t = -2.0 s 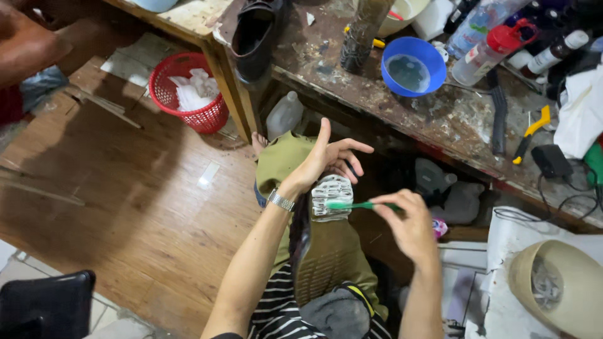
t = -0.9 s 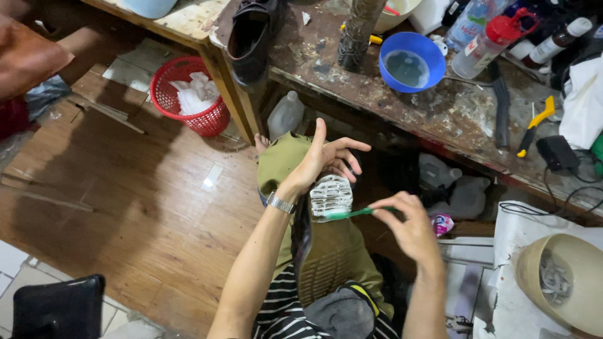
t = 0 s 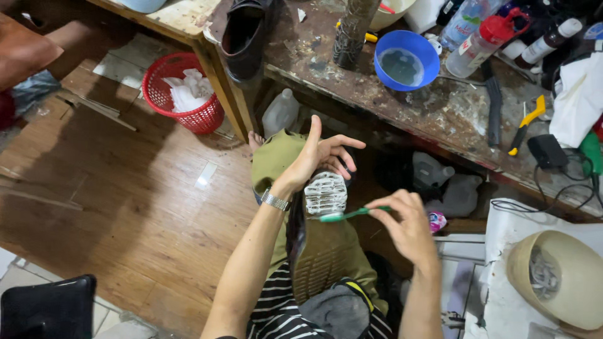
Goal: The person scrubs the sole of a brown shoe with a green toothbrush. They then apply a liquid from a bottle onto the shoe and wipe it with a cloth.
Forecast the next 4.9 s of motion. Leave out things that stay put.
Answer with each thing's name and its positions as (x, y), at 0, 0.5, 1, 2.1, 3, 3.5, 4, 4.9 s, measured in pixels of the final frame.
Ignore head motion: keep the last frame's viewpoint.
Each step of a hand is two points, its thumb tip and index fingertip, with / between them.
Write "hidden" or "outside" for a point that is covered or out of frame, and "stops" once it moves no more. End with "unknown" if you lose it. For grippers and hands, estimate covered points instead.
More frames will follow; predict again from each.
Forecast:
green toothbrush: (355, 213) (348, 215) (374, 211) (360, 205) (369, 195) (354, 192) (366, 188) (367, 193)
right hand: (370, 212)/(369, 208) (362, 213)/(360, 209) (389, 212)/(387, 207) (372, 207)/(369, 202) (382, 200)/(382, 193) (363, 196)/(362, 191) (377, 193)/(376, 189) (378, 195)/(376, 189)

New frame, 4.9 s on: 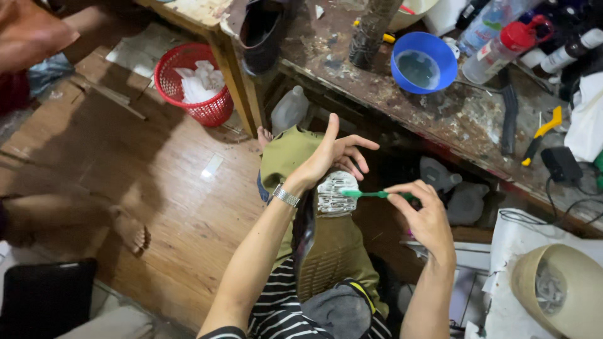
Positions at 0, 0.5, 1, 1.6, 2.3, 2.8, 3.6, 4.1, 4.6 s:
green toothbrush: (377, 194) (356, 201) (373, 207) (367, 212) (460, 167) (479, 128) outside outside outside
brown leather shoe: (327, 239) (329, 241) (328, 240) (329, 238) (335, 241) (341, 235) (341, 195) (345, 188) (346, 191)
left hand: (331, 116)/(378, 147) (334, 115)/(379, 148) (332, 115)/(378, 148) (331, 110)/(379, 144) (351, 135)/(368, 171) (369, 157)/(383, 175) (364, 142)/(378, 160) stops
right hand: (388, 197)/(387, 191) (369, 202)/(366, 197) (385, 211)/(384, 205) (377, 212)/(375, 208) (460, 196)/(462, 181) (481, 161)/(472, 151) outside outside outside

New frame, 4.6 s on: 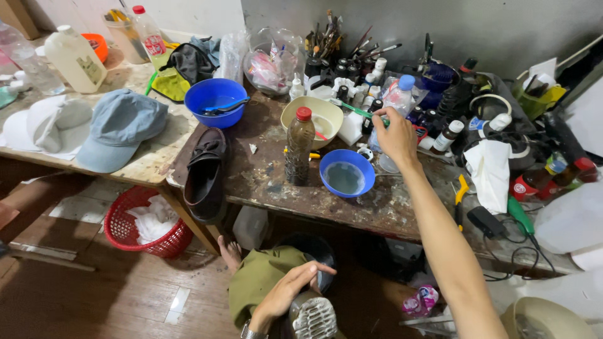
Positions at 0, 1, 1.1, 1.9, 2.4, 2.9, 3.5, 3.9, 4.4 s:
green toothbrush: (360, 112) (368, 102) (366, 101) (353, 117) (330, 123) (333, 126) (331, 139) stops
brown leather shoe: (311, 322) (313, 317) (314, 315) (315, 310) (313, 309) (314, 310) outside outside outside
left hand: (316, 264)/(335, 273) (316, 265)/(314, 291) (316, 264)/(317, 288) (317, 262)/(328, 282) (315, 262)/(334, 269) (314, 263)/(332, 269) (313, 265)/(330, 271) (315, 268)/(326, 293) (299, 300)/(317, 297)
right hand: (376, 119)/(375, 117) (388, 120)/(382, 118) (389, 121)/(382, 119) (369, 124)/(364, 119) (341, 123)/(337, 117) (346, 128)/(341, 122) (399, 195)/(396, 183) (376, 304)/(367, 286) outside

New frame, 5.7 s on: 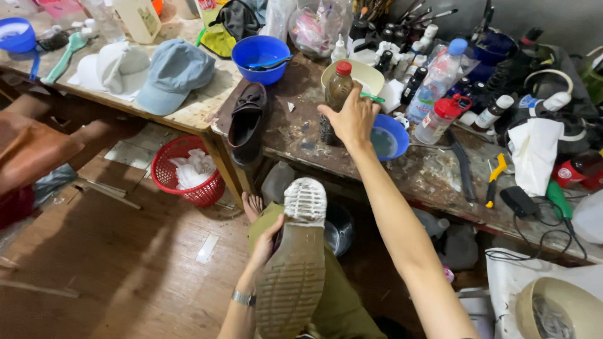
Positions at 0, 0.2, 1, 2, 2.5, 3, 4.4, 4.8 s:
brown leather shoe: (293, 264) (292, 249) (295, 244) (295, 234) (329, 217) (331, 202) (313, 200) (310, 200)
brownish plastic bottle with red cap: (335, 104) (338, 105) (388, 264) (330, 274) (401, 267) (385, 263) (391, 232) (391, 227)
left hand: (273, 211)/(280, 205) (290, 203)/(239, 195) (267, 215)/(278, 216) (285, 282)/(270, 268) (324, 210)/(312, 199) (326, 193)/(314, 187) (302, 179)/(282, 182) (298, 183)/(286, 180)
right hand: (319, 110)/(354, 82) (318, 105)/(349, 85) (380, 267)/(398, 233) (324, 298)/(316, 252) (383, 269)/(391, 239) (369, 255)/(380, 242) (380, 245)/(383, 220) (382, 241)/(383, 217)

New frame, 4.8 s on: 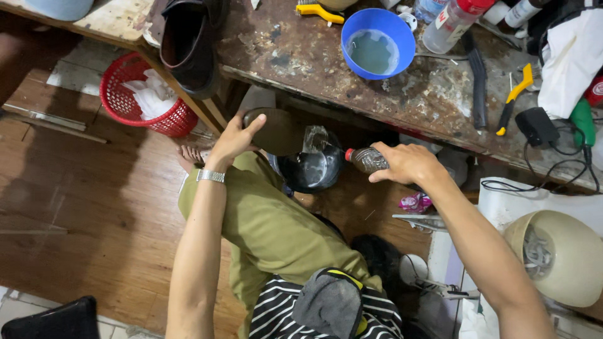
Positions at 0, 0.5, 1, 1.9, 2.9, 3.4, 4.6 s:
brown leather shoe: (285, 134) (297, 138) (306, 142) (307, 141) (314, 138) (314, 137) (323, 135)
brownish plastic bottle with red cap: (382, 162) (380, 164) (380, 168) (386, 164) (395, 169) (398, 173) (389, 173)
left hand: (267, 114)/(254, 109) (284, 121)/(273, 118) (303, 129)/(290, 120) (302, 130)/(291, 121) (308, 122)/(296, 113) (308, 121)/(293, 112) (319, 118)/(303, 109)
right hand: (369, 179)/(373, 150) (368, 179)/(374, 151) (367, 182)/(373, 154) (370, 177)/(378, 150) (378, 181)/(384, 156) (383, 182)/(389, 158) (374, 185)/(378, 159)

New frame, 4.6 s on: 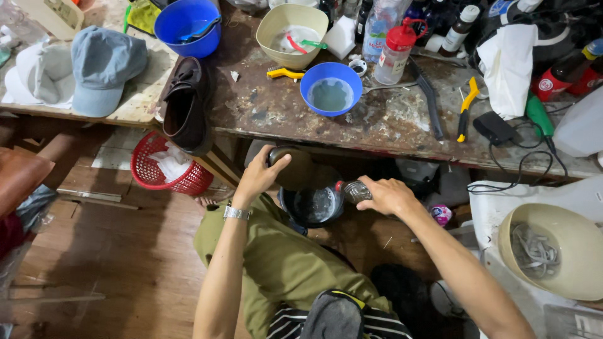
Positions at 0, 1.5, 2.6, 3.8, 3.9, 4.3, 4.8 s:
brown leather shoe: (300, 169) (294, 187) (291, 181) (295, 192) (298, 196) (308, 205) (304, 205)
brownish plastic bottle with red cap: (369, 194) (267, 65) (273, 62) stops
grey cloth with yellow trim: (334, 316) (334, 316) (334, 316) (330, 213) (327, 207) (335, 203) (337, 191)
left hand: (291, 156)/(281, 151) (299, 218)/(299, 190) (291, 204)/(279, 180) (295, 220)/(279, 191) (299, 225)/(285, 198) (309, 240)/(294, 212) (307, 240)/(290, 214)
right hand: (359, 207)/(361, 183) (246, 72)/(270, 38) (367, 306)/(340, 279) (343, 207)/(338, 201) (338, 204)/(330, 204) (336, 193)/(340, 185) (338, 197)/(337, 184)

